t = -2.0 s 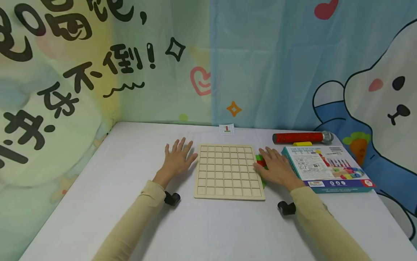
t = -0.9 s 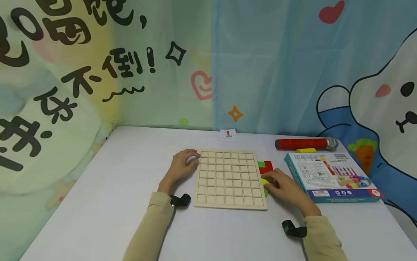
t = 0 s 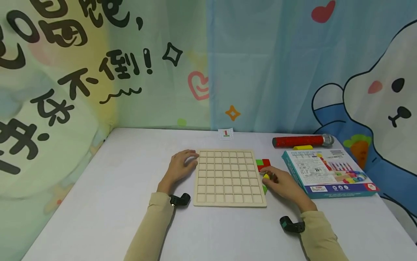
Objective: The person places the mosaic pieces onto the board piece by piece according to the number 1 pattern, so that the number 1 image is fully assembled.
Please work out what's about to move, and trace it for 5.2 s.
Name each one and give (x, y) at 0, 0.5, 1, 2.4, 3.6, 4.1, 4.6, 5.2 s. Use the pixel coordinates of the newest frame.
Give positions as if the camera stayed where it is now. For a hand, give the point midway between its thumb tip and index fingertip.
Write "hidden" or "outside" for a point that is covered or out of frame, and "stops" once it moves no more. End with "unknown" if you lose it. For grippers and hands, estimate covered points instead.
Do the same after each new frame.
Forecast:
yellow mosaic piece: (267, 177) (269, 175) (262, 173) (240, 164) (220, 161) stops
right hand: (265, 175) (268, 173) (266, 171) (246, 159) (225, 156) (223, 159) (225, 160) (248, 159)

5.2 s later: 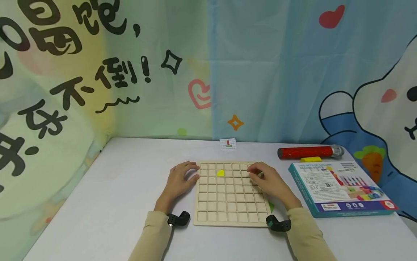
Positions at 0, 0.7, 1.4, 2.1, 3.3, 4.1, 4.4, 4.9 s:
red square mosaic piece: (272, 174) (271, 174) (273, 174) (275, 173) (255, 175) (239, 173) (233, 172) (229, 173)
right hand: (252, 171) (269, 170) (272, 171) (271, 171) (261, 170) (245, 168) (240, 166) (236, 169)

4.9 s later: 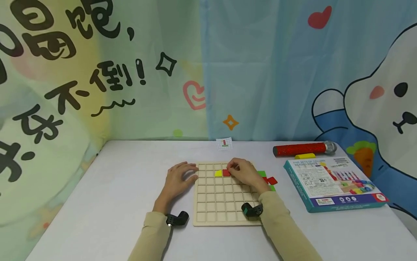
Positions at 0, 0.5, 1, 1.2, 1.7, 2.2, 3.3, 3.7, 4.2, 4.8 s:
right hand: (232, 168) (232, 170) (242, 171) (248, 171) (260, 176) (267, 178) (271, 179) (271, 178) (272, 178) (267, 176)

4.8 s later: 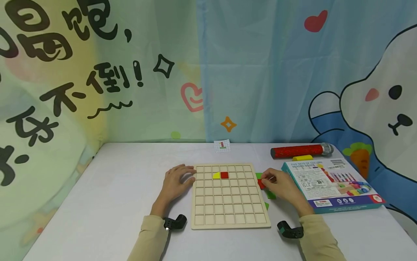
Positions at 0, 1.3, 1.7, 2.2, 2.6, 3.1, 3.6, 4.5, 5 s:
red square mosaic piece: (262, 184) (248, 180) (243, 180) (238, 181) (231, 180) (226, 181) stops
right hand: (265, 178) (252, 175) (247, 174) (242, 175) (236, 174) (231, 177) (231, 178) (242, 175) (253, 170)

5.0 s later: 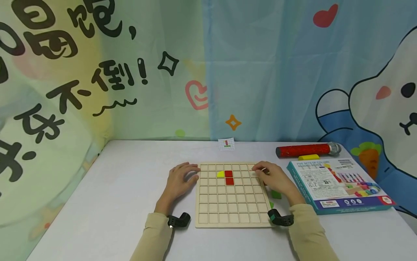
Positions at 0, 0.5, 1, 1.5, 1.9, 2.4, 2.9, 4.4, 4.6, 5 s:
red square mosaic piece: (267, 181) (267, 181) (267, 182) (267, 181) (266, 180) (267, 179) (265, 177) (246, 177) (242, 177) (234, 177)
right hand: (258, 169) (269, 174) (269, 177) (270, 179) (273, 181) (271, 180) (268, 176) (252, 174) (247, 173) (240, 173)

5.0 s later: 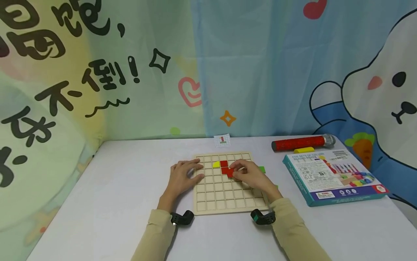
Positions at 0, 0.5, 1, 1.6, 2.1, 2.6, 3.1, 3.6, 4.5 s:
right hand: (236, 169) (234, 174) (232, 175) (232, 176) (236, 174) (254, 166) (261, 167) stops

